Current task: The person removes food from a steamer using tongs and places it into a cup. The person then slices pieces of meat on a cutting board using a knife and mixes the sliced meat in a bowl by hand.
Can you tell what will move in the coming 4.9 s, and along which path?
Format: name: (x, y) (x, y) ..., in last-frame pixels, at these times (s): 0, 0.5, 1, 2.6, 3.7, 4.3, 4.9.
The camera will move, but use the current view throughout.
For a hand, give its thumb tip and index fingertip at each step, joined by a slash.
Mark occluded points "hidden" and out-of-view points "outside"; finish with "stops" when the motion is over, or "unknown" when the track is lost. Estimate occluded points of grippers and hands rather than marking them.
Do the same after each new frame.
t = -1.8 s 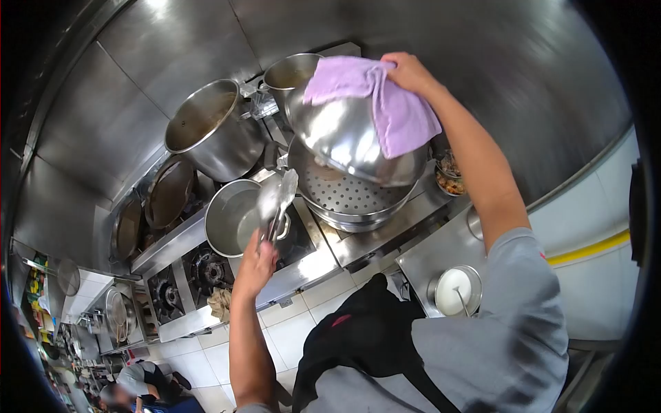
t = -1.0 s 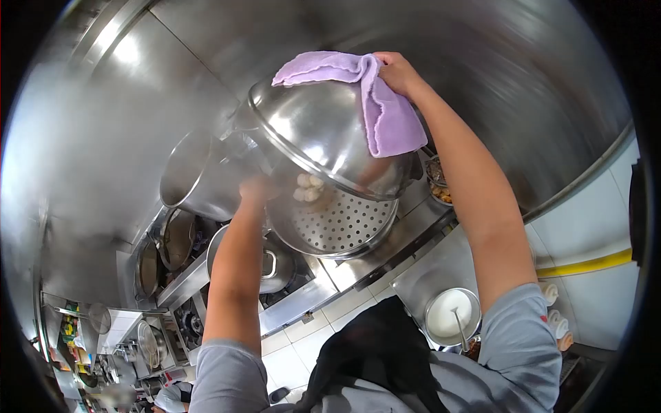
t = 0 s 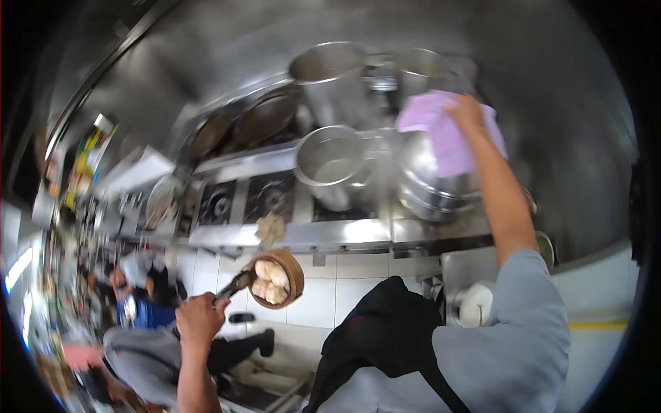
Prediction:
metal tongs: (233, 287) outside outside outside outside outside outside
small bamboo steamer basket: (275, 280) (280, 396) outside outside outside outside outside
white paper cup: hidden hidden hidden hidden outside outside (165, 411)
left hand: (227, 301)/(211, 305) outside outside outside outside outside outside
right hand: (446, 105)/(455, 96) (325, 236)/(318, 231) (249, 347)/(244, 348) outside outside outside (167, 412)/(167, 409)

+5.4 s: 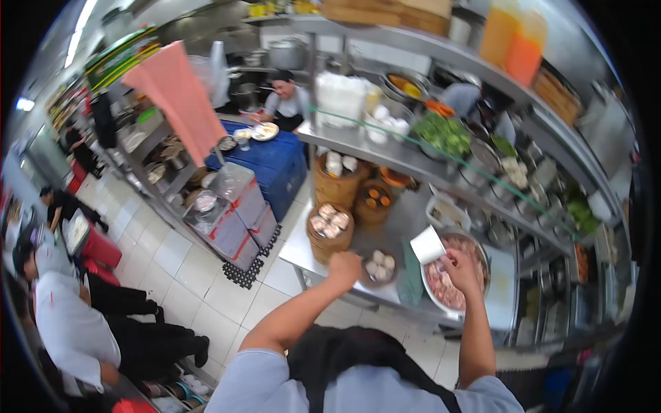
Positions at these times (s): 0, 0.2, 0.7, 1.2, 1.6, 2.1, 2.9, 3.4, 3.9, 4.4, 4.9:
metal tongs: (365, 260) (343, 271) (365, 270) (386, 267) (389, 265) (392, 261) (387, 253) (392, 260) (398, 264) (381, 274) (387, 264)
white paper cup: (428, 246) (445, 289) (443, 317) (444, 321) (439, 320) (415, 298) (410, 299) (405, 290) stops
pale dumpling: hidden hidden (389, 265) (389, 265) (389, 265) (389, 265) (389, 265) (390, 269) (388, 297) stops
pale dumpling: hidden hidden (380, 258) (380, 258) (381, 261) (382, 264) (383, 261) (389, 264) (392, 290) stops
left hand: (354, 263)/(349, 265) (340, 281)/(326, 276) (358, 278)/(350, 266) (382, 267)/(375, 256) (392, 266)/(386, 258) (387, 256)/(368, 254) (382, 251)/(364, 253) (384, 259)/(371, 261) (396, 269)/(382, 257) (377, 268)/(371, 258) (382, 253)/(378, 246)
right hand: (442, 258)/(440, 254) (454, 302)/(453, 299) (458, 318)/(454, 301) (461, 320)/(442, 309) (437, 327)/(432, 308) (404, 309)/(419, 290) (400, 310)/(416, 291) (395, 302)/(414, 282) stops

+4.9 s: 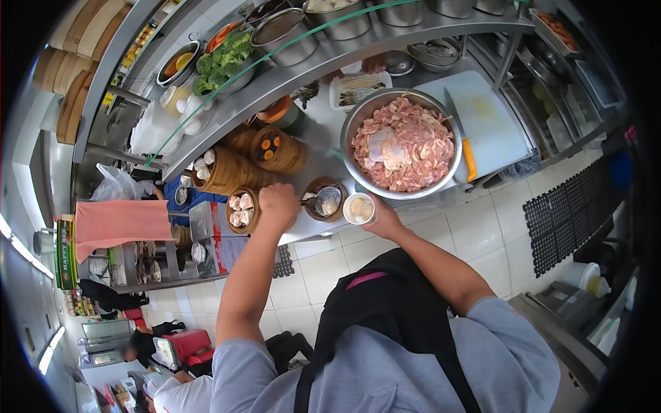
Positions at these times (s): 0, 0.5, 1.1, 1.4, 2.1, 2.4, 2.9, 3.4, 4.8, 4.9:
metal tongs: (309, 202) (332, 207) (318, 209) (305, 202) (306, 218) (313, 213) (310, 214) (315, 211) (314, 203) (313, 204)
pale dumpling: (328, 208) (356, 210) (358, 213) (356, 214) (356, 213) (356, 213) (356, 210) (356, 210) hidden hidden
left hand: (292, 200)/(287, 196) (321, 211)/(300, 198) (312, 209)/(295, 204) (299, 205)/(279, 203) (307, 225)/(288, 224) (309, 219)/(295, 215) (303, 221)/(289, 215) (303, 214)/(293, 205) (310, 214)/(305, 216) (312, 214)/(301, 215)

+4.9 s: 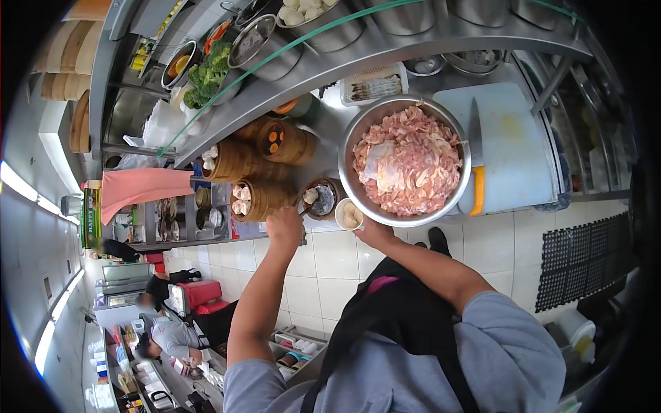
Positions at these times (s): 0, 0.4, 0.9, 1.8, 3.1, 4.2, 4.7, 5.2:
metal tongs: (304, 208) (304, 221) (302, 238) (326, 372) (335, 349) (355, 235) (563, 307) hidden
small bamboo steamer basket: (321, 198) (321, 198) (321, 198) (321, 198) hidden (363, 227) (568, 283) hidden
white paper cup: (349, 215) (350, 215) (349, 215) (275, 308) hidden hidden hidden hidden
pale dumpling: (311, 196) (313, 207) (349, 218) (276, 308) hidden hidden hidden hidden
left hand: (300, 218)/(291, 217) (301, 235)/(285, 234) (300, 253)/(286, 248) (332, 370)/(344, 374) (338, 339)/(346, 326) (343, 244)/(347, 234) (552, 283)/(560, 282) unknown
right hand: (354, 227)/(362, 200) (353, 227)/(360, 200) (355, 229)/(359, 202) (285, 313)/(272, 304) (277, 339)/(277, 338) (454, 311)/(458, 308) (576, 305)/(568, 292) unknown

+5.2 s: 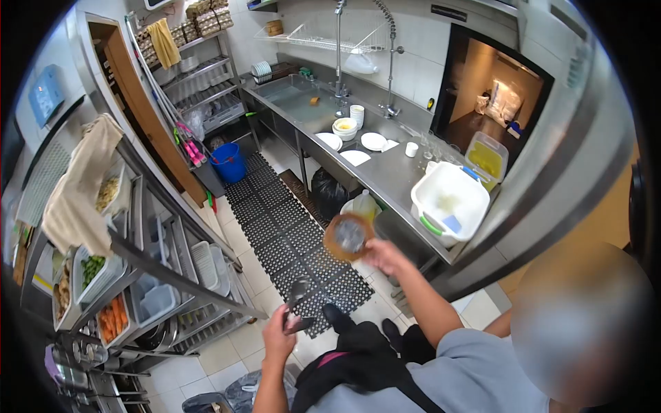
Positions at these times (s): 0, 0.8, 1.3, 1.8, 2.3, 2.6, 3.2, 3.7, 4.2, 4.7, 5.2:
metal tongs: (296, 307) (135, 405) hidden outside outside hidden hidden hidden hidden hidden hidden
left hand: (297, 318)/(286, 307) outside unknown
right hand: (368, 241)/(363, 242) (233, 259)/(234, 248) (184, 306)/(185, 298) (180, 317)/(182, 310) (187, 321)/(189, 316) (194, 322)/(196, 318) (231, 370)/(233, 364) unknown

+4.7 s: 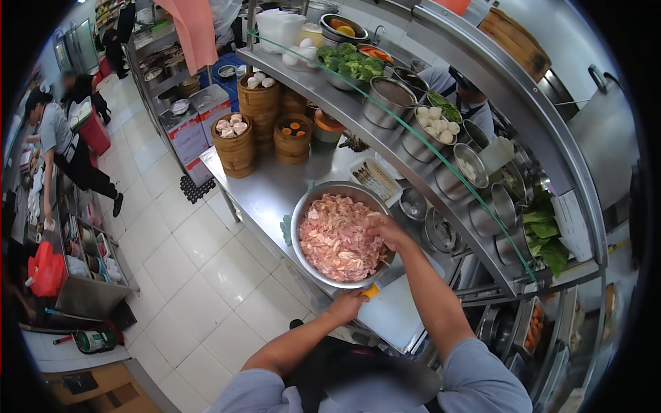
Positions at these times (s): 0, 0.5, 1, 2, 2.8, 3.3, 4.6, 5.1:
yellow-handled knife: (381, 284) (387, 290) (387, 290) (387, 290) (373, 307) (364, 315) (398, 301) (373, 296)
piece of raw chicken: (378, 235) (366, 229) (349, 230) (421, 269) (394, 303) (403, 298) (392, 298) (398, 307)
left hand: (359, 302)/(367, 297) (365, 245)/(361, 229) (350, 233)/(348, 226) (374, 287)/(369, 283) (351, 322)/(348, 311) (351, 324)/(344, 325) (371, 320)/(369, 311) (357, 305)/(354, 299)
right hand: (366, 229)/(363, 222) (380, 229)/(374, 210) (359, 224)/(354, 224) (431, 262)/(421, 254) (403, 294)/(407, 289) (408, 293)/(408, 289) (402, 302)/(403, 297) (407, 302)/(414, 298)

